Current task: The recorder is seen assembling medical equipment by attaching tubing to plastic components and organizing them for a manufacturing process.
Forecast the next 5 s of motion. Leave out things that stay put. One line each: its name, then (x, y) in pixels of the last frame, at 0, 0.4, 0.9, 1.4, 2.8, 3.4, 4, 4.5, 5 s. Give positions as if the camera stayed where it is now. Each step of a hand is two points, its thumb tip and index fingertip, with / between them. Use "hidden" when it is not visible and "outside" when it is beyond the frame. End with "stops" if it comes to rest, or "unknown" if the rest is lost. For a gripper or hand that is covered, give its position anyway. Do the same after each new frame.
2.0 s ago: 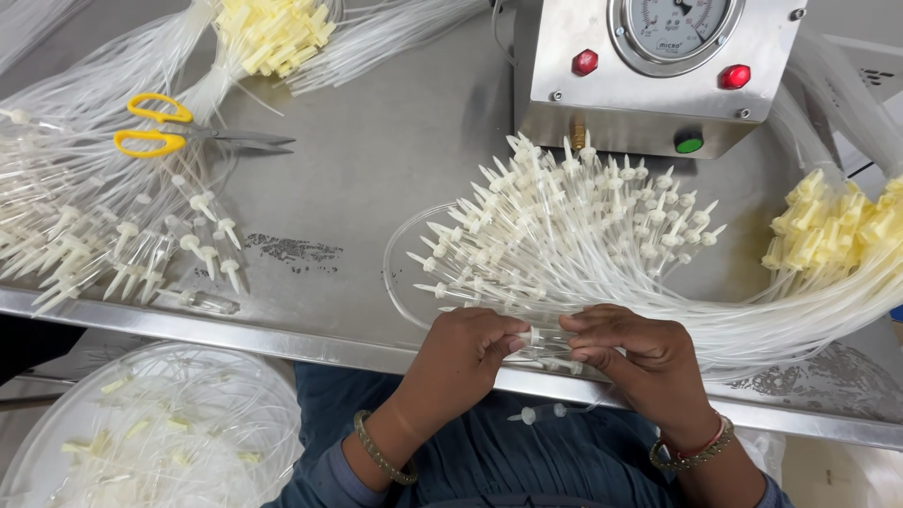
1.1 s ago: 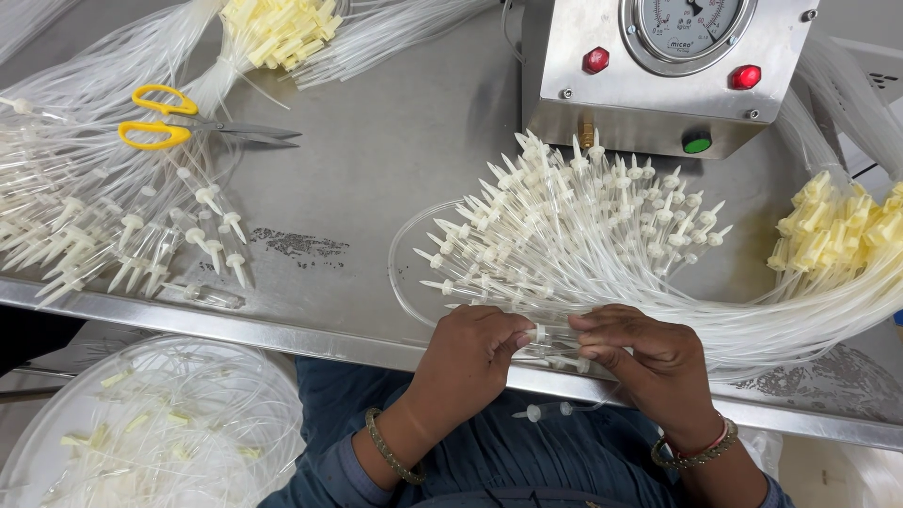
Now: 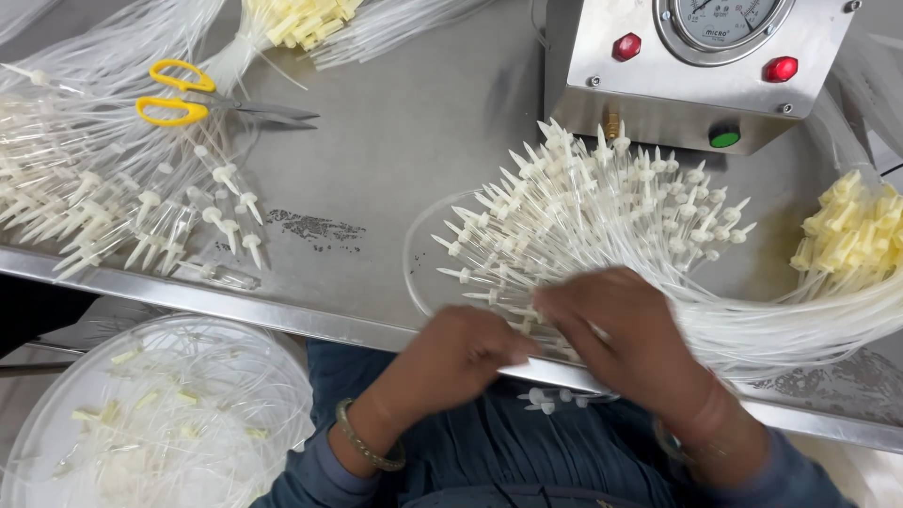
clear IV tube with drip chamber and white spike: hidden (526, 246) (566, 276) (546, 293) (560, 327) (552, 312) (501, 384) (516, 391) (516, 391)
clear IV tube with drip chamber and white spike: hidden hidden hidden hidden hidden hidden hidden (485, 233) (561, 285)
left hand: (511, 339)/(521, 328) (521, 319)/(526, 317) (506, 291)/(520, 266) (509, 312)/(530, 290) (536, 333)/(536, 325) (520, 321)/(523, 313) (485, 302)/(498, 306) (514, 325)/(522, 316) (499, 294)/(511, 272)
right hand: (553, 325)/(537, 298) (547, 270)/(520, 237) (622, 283)/(602, 263) (603, 300)/(575, 281) (584, 352)/(571, 335) (618, 331)/(605, 316) (592, 356)/(564, 321) (513, 269)/(492, 238) (607, 294)/(582, 267)

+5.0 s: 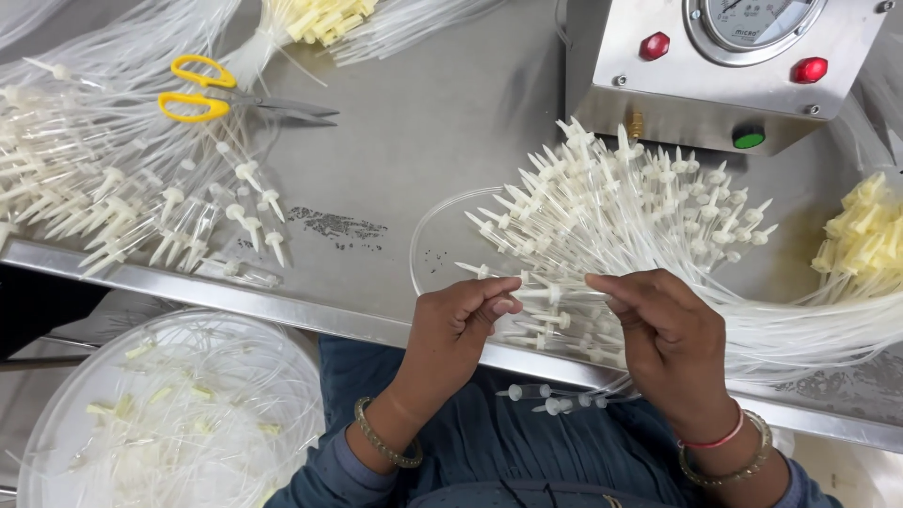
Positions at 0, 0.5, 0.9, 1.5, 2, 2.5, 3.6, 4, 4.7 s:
clear IV tube with drip chamber and white spike: (570, 292) (530, 280) (552, 330) (555, 330) (557, 329) (559, 328) (507, 396) hidden hidden
clear IV tube with drip chamber and white spike: hidden hidden hidden hidden hidden hidden (493, 277) (556, 295) (559, 294)
left hand: (508, 301)/(520, 278) (504, 308)/(513, 291) (512, 332)/(531, 316) (526, 331)/(531, 325) (526, 333)/(532, 328) (525, 334)/(532, 326) (526, 367)/(535, 356) (501, 299)/(514, 280) (509, 306)/(516, 284)
right hand: (617, 301)/(592, 275) (601, 312)/(587, 279) (584, 360)/(568, 341) (581, 359)/(571, 343) (589, 358)/(581, 343) (597, 355)/(587, 340) (512, 299)/(503, 276) (591, 301)/(570, 278) (592, 292)/(578, 275)

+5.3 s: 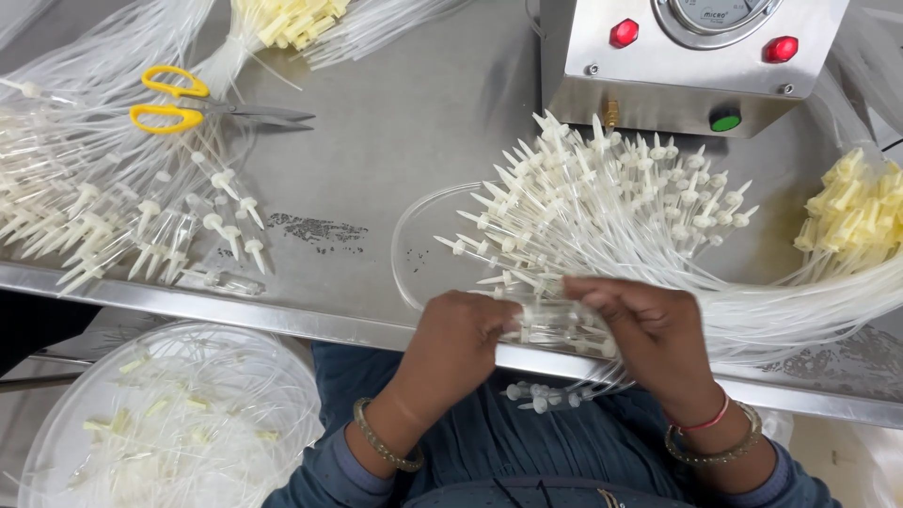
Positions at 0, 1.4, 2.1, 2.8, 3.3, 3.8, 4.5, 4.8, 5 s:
clear IV tube with drip chamber and white spike: hidden hidden hidden (572, 281) (557, 295) (548, 312) (554, 326) stops
left hand: (504, 315)/(515, 302) (514, 322)/(518, 310) (510, 321)/(523, 303) (503, 303)/(516, 294) (513, 303)/(522, 286) (504, 313)/(517, 295) (531, 331)/(529, 326) stops
right hand: (596, 295)/(580, 279) (577, 340)/(572, 333) (580, 325)/(570, 308) (592, 283)/(573, 260) (585, 296)/(566, 274) (608, 292)/(590, 276) (576, 350)/(562, 333) stops

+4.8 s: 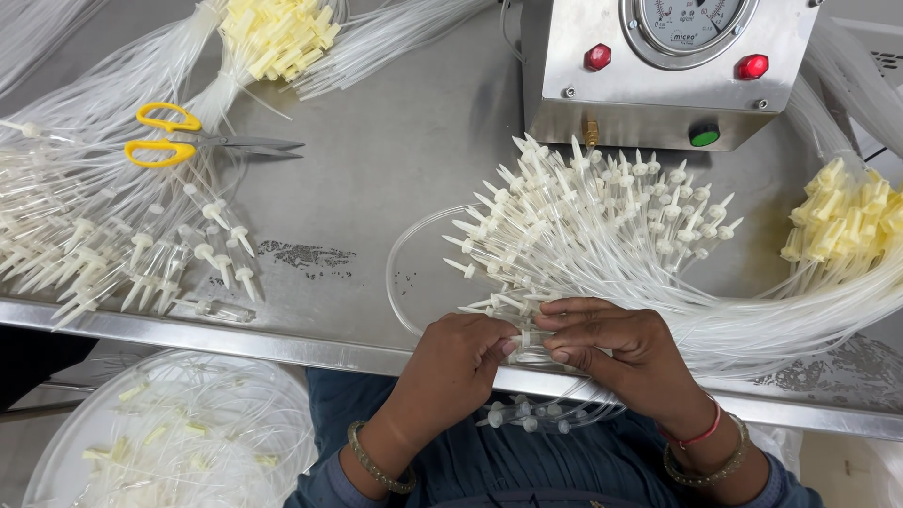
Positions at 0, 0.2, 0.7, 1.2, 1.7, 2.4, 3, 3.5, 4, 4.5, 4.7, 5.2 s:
clear IV tube with drip chamber and white spike: (539, 339) (539, 341) (543, 308) hidden hidden hidden hidden hidden hidden hidden hidden hidden
clear IV tube with drip chamber and white spike: hidden hidden hidden hidden (550, 317) (555, 335) (551, 338) (553, 327) (547, 423) hidden hidden hidden
clear IV tube with drip chamber and white spike: hidden hidden hidden hidden hidden hidden hidden hidden hidden (585, 320) (572, 328) (561, 324)
left hand: (517, 343)/(513, 343) (514, 344)/(512, 342) (488, 329)/(503, 310) (516, 356)/(526, 350) (499, 322)/(514, 305) (522, 347)/(534, 333) (517, 343)/(524, 329) (518, 328)/(523, 319) (516, 338)/(531, 323) (513, 318)/(523, 304) (519, 331)/(536, 310) (517, 327)/(529, 320)
right hand: (560, 362)/(547, 344) (562, 358)/(549, 343) (596, 337)/(581, 322) (530, 334)/(510, 305) (587, 328)/(554, 305) (590, 321)/(582, 309) (577, 351)/(572, 343) (616, 333)/(603, 318) (606, 406)/(586, 378) (615, 333)/(592, 310) (602, 341)/(579, 316) (619, 331)/(610, 314)

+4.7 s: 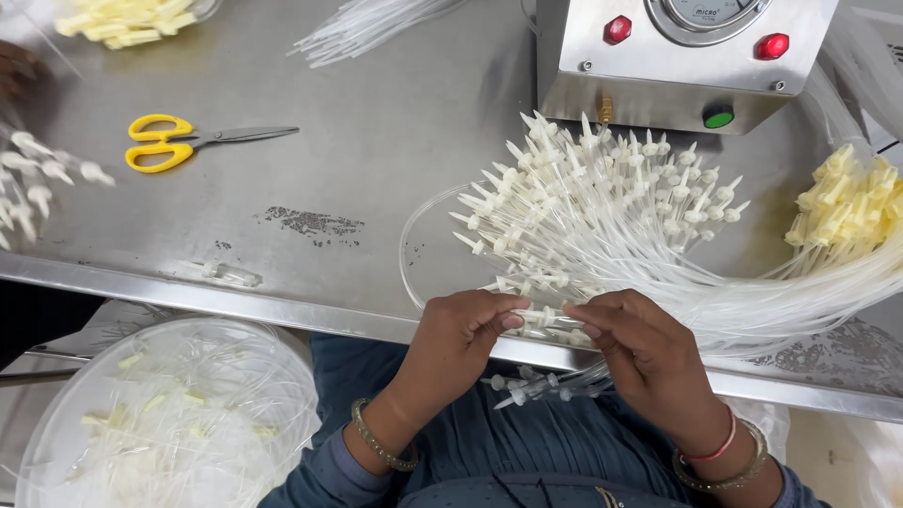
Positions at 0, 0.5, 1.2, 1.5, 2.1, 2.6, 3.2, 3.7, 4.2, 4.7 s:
clear IV tube with drip chamber and white spike: (563, 317) (552, 313) (571, 332) (574, 335) (573, 331) (571, 300) hidden hidden hidden hidden
left hand: (509, 322)/(526, 301) (507, 318)/(519, 310) (542, 334)/(544, 323) (547, 341)/(549, 328) (543, 334)/(543, 326) (506, 307)/(522, 295) (531, 334)/(540, 329) (523, 309)/(538, 294) (522, 320)/(534, 306) (543, 327)/(546, 319)
right hand: (594, 329)/(569, 305) (610, 319)/(601, 302) (606, 356)/(598, 344) (607, 356)/(598, 342) (609, 351)/(598, 338) (624, 326)/(617, 316) (551, 282)/(532, 258) (613, 306)/(589, 296) (613, 296)/(601, 285) (594, 341)/(585, 326)

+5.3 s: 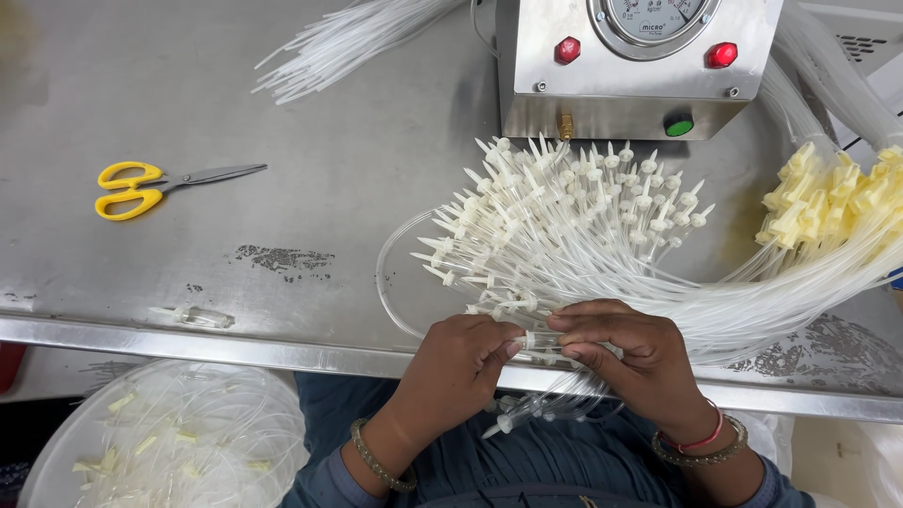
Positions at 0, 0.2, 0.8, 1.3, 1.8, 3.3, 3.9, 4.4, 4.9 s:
clear IV tube with drip chamber and white spike: (545, 340) (543, 342) (549, 344) (533, 434) stops
clear IV tube with drip chamber and white spike: hidden hidden hidden hidden (469, 278) (537, 342) (534, 331) (568, 341) hidden
left hand: (520, 344)/(522, 336) (520, 343)/(521, 337) (514, 341)/(517, 332) (499, 368)/(520, 360) (480, 318)/(493, 305) (512, 346)/(514, 337) (509, 337)/(513, 329) (468, 313)/(474, 305) (479, 314)/(491, 297)
right hand: (570, 356)/(562, 341) (569, 355)/(561, 341) (607, 350)/(594, 332) (513, 299)/(501, 281) (509, 300)/(482, 258) (565, 361)/(553, 349) (584, 341)/(569, 328) (605, 336)/(588, 318) (546, 272)/(523, 255)

